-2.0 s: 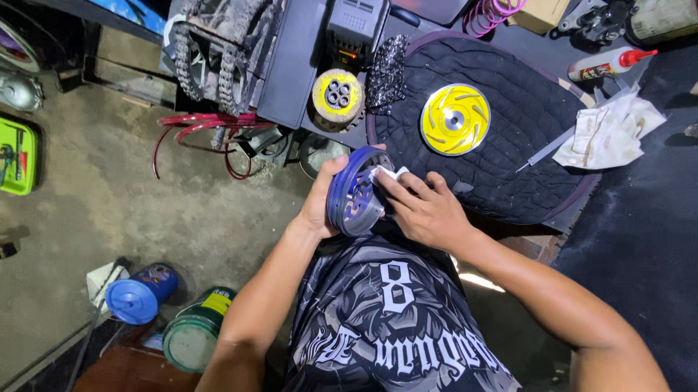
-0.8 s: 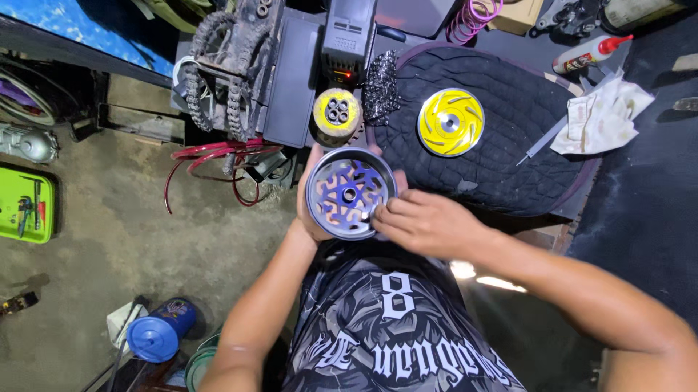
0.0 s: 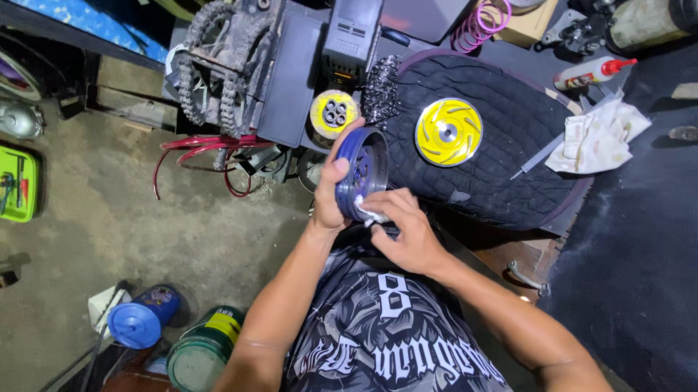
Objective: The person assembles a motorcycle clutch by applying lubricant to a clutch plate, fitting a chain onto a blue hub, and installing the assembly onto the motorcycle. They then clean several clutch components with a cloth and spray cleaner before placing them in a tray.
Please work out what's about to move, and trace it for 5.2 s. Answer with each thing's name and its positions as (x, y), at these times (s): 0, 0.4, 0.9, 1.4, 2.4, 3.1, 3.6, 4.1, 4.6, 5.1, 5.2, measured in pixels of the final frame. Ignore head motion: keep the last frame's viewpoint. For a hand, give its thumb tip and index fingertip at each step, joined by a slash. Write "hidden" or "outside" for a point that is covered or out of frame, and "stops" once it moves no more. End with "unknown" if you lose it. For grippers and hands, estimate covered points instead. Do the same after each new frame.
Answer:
blue clutch bell: (361, 174) (371, 173) (377, 212) (367, 175) (314, 207) (327, 225) (214, 358) outside outside outside outside
small white wiping cloth: (369, 211) (390, 216) hidden hidden (394, 235) hidden hidden hidden hidden hidden hidden
yellow and silver pulley disc: (448, 132) (448, 132) (448, 132) (448, 132) (448, 132) (448, 132) (487, 135) (123, 384) outside outside outside
left hand: (342, 161)/(362, 121) (367, 187)/(355, 131) (335, 182)/(393, 187) (334, 164)/(352, 130) (262, 178)/(306, 148) (293, 192)/(328, 185) (156, 341)/(182, 311) outside/(18, 385) outside outside outside
right hand: (376, 231)/(365, 208) (378, 220)/(374, 214) (408, 251)/(400, 241) (380, 208)/(372, 208) (422, 234)/(408, 221) (425, 171)/(464, 140) (453, 186)/(492, 85) outside/(94, 343) outside outside outside

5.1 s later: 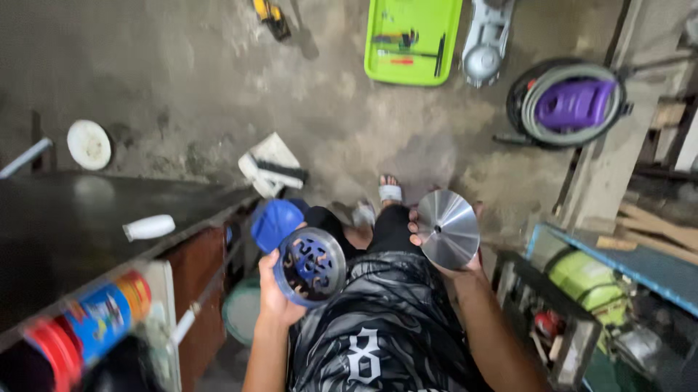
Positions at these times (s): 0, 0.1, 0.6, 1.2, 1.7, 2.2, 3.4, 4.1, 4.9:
blue clutch bell: (310, 267) (289, 227) outside outside outside outside outside outside outside
yellow and silver pulley disc: (447, 229) (434, 194) (341, 72) (383, 9) (413, 9) (432, 9) stops
yellow and black impact wrench: (270, 17) (270, 17) (270, 17) (270, 17) (270, 17) (270, 17) (270, 17) (265, 24) outside
left hand: (275, 250)/(305, 229) (253, 204)/(286, 184) outside outside outside outside outside outside outside
right hand: (473, 207)/(435, 196) (445, 165)/(418, 158) (347, 47)/(329, 44) (392, 7)/(394, 9) (411, 15)/outside (420, 20)/outside outside outside outside

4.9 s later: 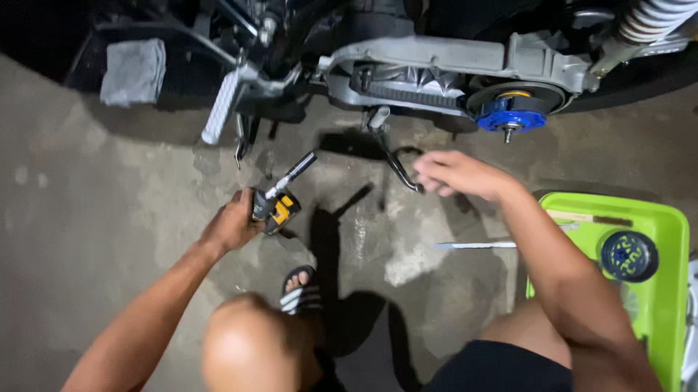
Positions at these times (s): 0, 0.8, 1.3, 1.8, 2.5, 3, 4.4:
yellow and black impact wrench: (273, 207) (242, 197) stops
small metal washer: hidden hidden hidden (544, 299) (542, 243) (513, 207) (462, 263)
left hand: (263, 225)/(254, 195) (249, 201)/(252, 172) (292, 196)/(294, 173) unknown
right hand: (422, 167)/(417, 175) (514, 239)/(509, 236) (554, 305)/(557, 305) (536, 295)/(544, 298) (549, 254)/(547, 248) (525, 226)/(527, 208) (560, 292)/(567, 294)

